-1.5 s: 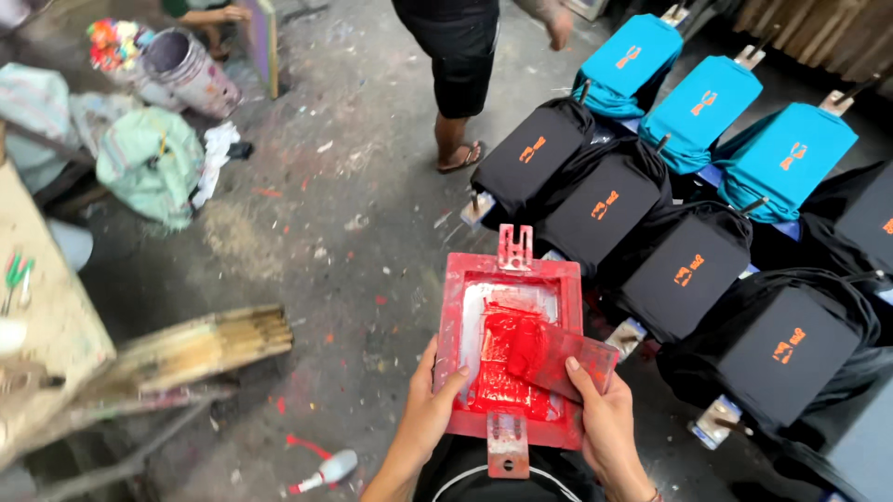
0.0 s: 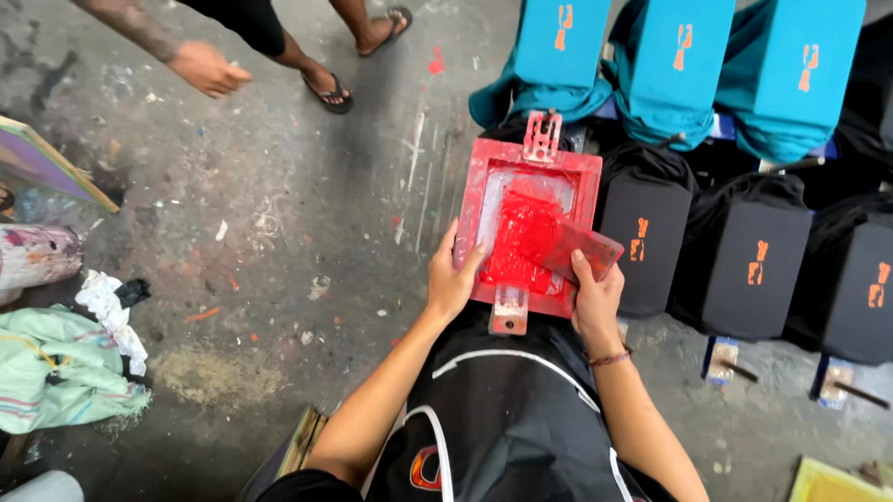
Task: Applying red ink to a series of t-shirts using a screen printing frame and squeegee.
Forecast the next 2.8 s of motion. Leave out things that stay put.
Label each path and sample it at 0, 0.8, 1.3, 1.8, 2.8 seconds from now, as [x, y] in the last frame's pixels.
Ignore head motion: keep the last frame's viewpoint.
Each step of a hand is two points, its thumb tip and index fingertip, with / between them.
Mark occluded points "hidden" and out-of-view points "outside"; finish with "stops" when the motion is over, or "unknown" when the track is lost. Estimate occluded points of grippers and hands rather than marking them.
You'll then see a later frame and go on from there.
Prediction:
red ink-stained squeegee: [575, 251] [532, 198] [553, 261] [546, 208] [517, 219]
left hand: [486, 250]/[459, 222] [487, 264]/[458, 225] [477, 260]/[456, 221] [472, 259]/[457, 223] [470, 268]/[451, 238]
right hand: [573, 249]/[580, 250] [547, 200]/[543, 196] [543, 279]/[565, 277] [539, 228]/[562, 216] [534, 219]/[522, 219]

